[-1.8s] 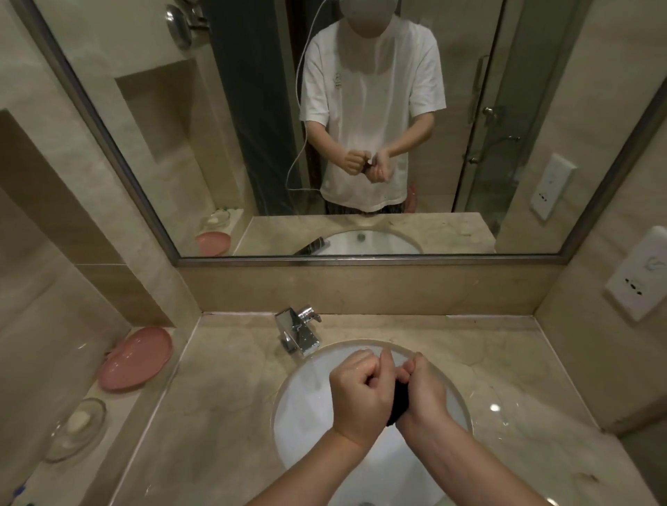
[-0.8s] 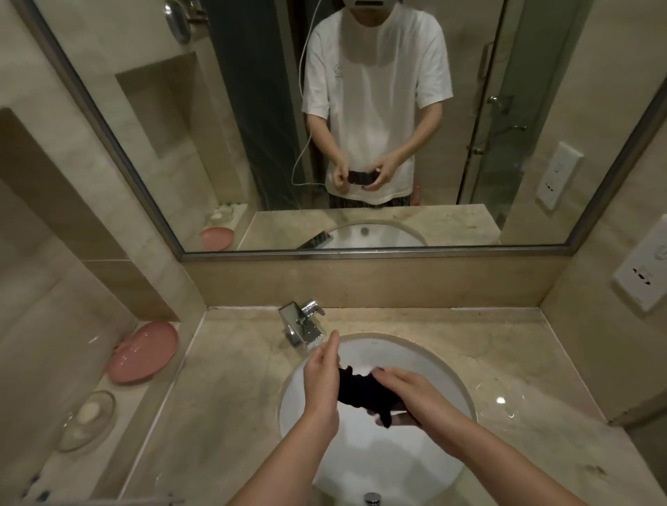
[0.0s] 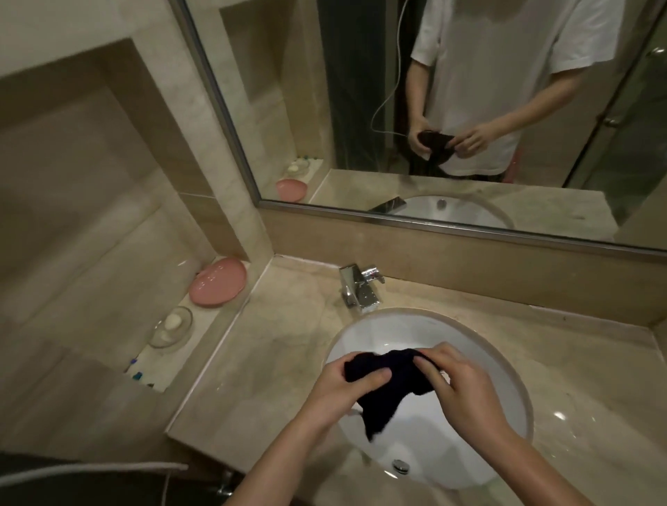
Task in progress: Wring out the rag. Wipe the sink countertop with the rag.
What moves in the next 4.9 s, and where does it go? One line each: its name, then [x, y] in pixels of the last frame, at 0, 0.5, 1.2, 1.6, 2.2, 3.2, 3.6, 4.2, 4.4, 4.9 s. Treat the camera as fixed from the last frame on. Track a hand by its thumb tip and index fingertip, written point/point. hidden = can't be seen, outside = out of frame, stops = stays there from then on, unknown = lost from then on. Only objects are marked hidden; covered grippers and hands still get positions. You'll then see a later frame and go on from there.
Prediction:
dark navy rag: [389, 384] [330, 396] [264, 400] [274, 363] [277, 362] [279, 323] [318, 306] [315, 333] [323, 320] [274, 406]
left hand: [390, 373]/[384, 363] [315, 396]/[299, 351] [247, 372]/[247, 375] [260, 374]/[255, 352] [232, 354]/[229, 343] [230, 358]/[227, 345] [233, 359]/[233, 345] [236, 361]/[234, 346] [239, 361]/[236, 345] [241, 360]/[239, 346]
right hand: [416, 361]/[405, 361] [332, 353]/[331, 366] [290, 359]/[288, 372] [286, 378]/[291, 357] [249, 388]/[240, 366] [255, 318]/[257, 301] [300, 293]/[312, 279] [302, 317]/[313, 301] [309, 311]/[323, 297] [248, 409]/[253, 376]

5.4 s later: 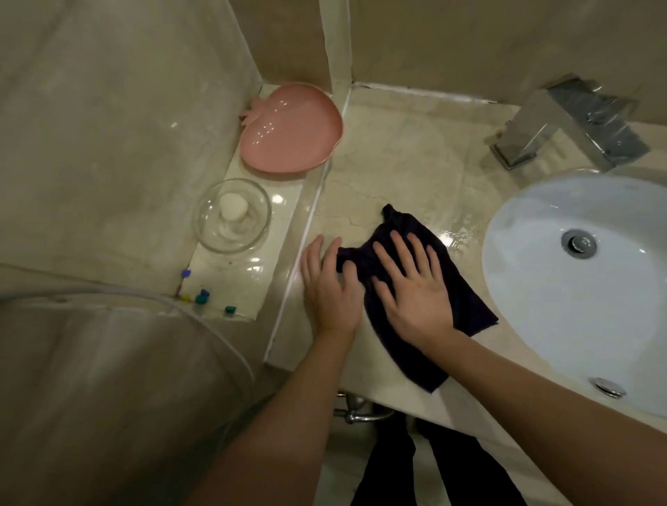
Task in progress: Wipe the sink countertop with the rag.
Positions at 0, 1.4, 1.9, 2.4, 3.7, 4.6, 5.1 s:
dark navy rag: [415, 295] [520, 384] [632, 435] outside outside outside outside
left hand: [345, 262]/[340, 239] [415, 409]/[429, 386] [557, 457]/[566, 427] [648, 425]/[653, 416] outside [646, 410]/[657, 410] [621, 403]/[634, 400]
right hand: [379, 278]/[380, 243] [506, 377]/[507, 334] [602, 422]/[604, 378] outside outside outside outside

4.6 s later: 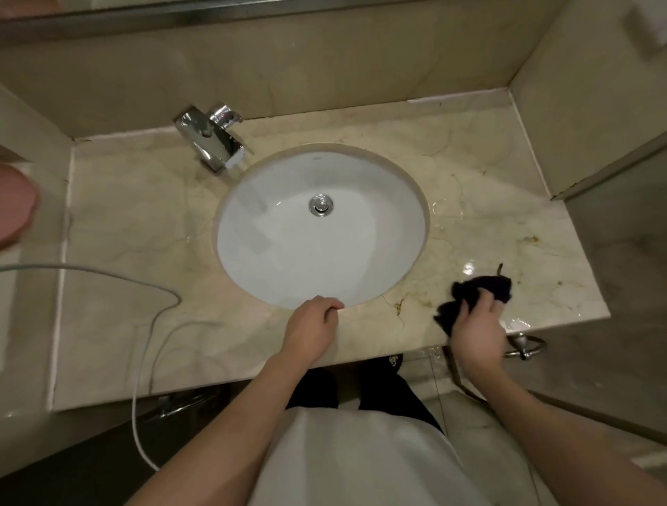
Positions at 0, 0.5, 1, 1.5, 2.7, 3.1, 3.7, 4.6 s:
dark navy rag: [474, 299] [390, 272] [329, 283] [449, 269] [498, 147] [455, 133] [482, 117] [421, 120]
left hand: [328, 308]/[343, 305] [311, 311]/[328, 304] [304, 311]/[313, 297] [360, 294]/[367, 288] [402, 242]/[415, 255] [401, 238]/[413, 260] [400, 239]/[412, 259] [403, 236]/[413, 253]
right hand: [464, 305]/[477, 299] [406, 259]/[408, 257] [328, 294]/[337, 281] [461, 258]/[458, 240] [505, 137]/[503, 126] [452, 147]/[456, 127] [481, 117]/[488, 102] [421, 121]/[421, 101]

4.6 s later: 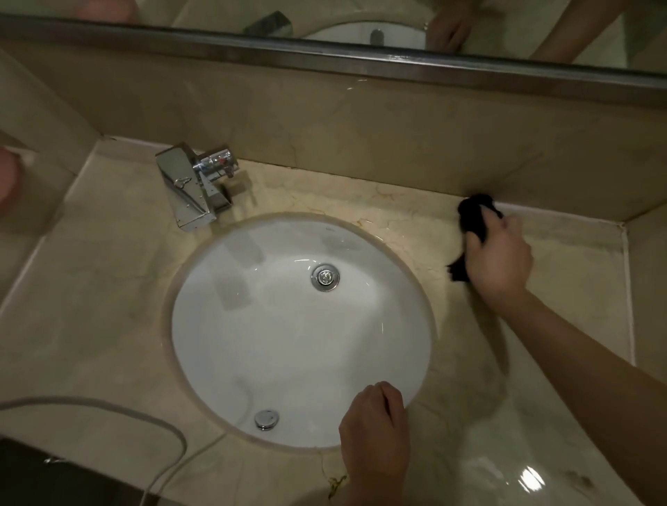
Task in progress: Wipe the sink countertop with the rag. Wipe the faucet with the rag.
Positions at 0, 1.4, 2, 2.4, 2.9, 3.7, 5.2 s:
dark navy rag: [474, 232] [437, 215] [561, 341] [567, 325] [402, 325] [283, 420] outside
left hand: [383, 386]/[388, 414] [379, 383]/[382, 415] [383, 379]/[390, 420] [401, 367]/[414, 395] [380, 349]/[412, 366] [238, 410]/[252, 393] [346, 488]/[366, 468]
right hand: [472, 235]/[483, 208] [450, 208]/[449, 182] [585, 333]/[570, 305] [565, 309]/[586, 290] [403, 311]/[399, 290] [284, 427]/[296, 396] outside

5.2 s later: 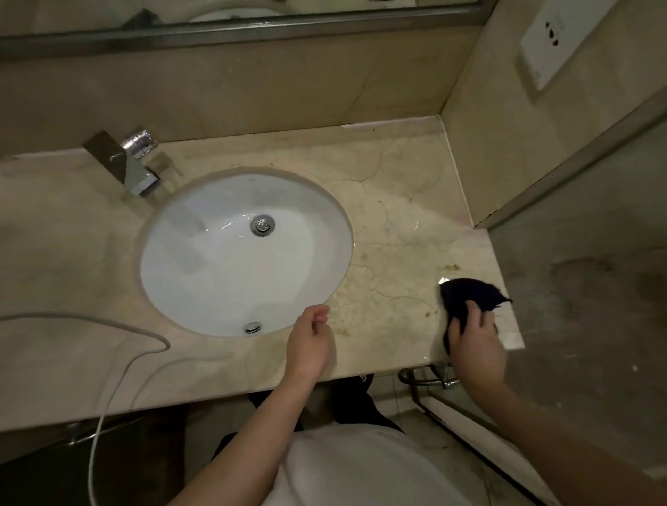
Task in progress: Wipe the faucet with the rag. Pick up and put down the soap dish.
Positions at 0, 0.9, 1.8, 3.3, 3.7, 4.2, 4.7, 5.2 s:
dark navy rag: [469, 304] [204, 261] [182, 172] [189, 181] [182, 149] [195, 227] [75, 214] [105, 184]
left hand: [322, 328]/[330, 311] [147, 289]/[144, 269] [121, 275]/[99, 262] [133, 250]/[106, 236] [134, 251]/[109, 237] [132, 251]/[109, 237] [65, 194]/[60, 194] [110, 182]/[104, 165]
right hand: [454, 322]/[467, 304] [207, 249]/[197, 253] [173, 198]/[180, 189] [180, 174]/[176, 163] [176, 158]/[166, 148] [206, 227]/[185, 221] [84, 229]/[69, 217] [100, 163]/[118, 127]

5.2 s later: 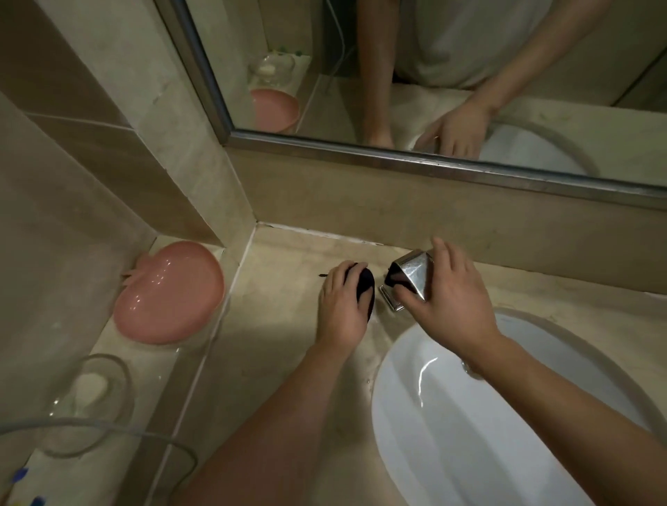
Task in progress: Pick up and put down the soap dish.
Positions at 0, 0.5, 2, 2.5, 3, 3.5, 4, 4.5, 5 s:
dark navy rag: [360, 287] [393, 261] [351, 277] [369, 267] [377, 276] [298, 278] [286, 254] [352, 333] [289, 319]
left hand: [368, 288]/[364, 266] [402, 254]/[404, 246] [364, 275]/[362, 259] [376, 258]/[372, 253] [380, 266]/[385, 267] [283, 264]/[284, 259] [293, 263]/[292, 233] [369, 351]/[359, 308] [284, 336]/[289, 297]
right hand: [402, 285]/[431, 249] [403, 274]/[428, 266] stops

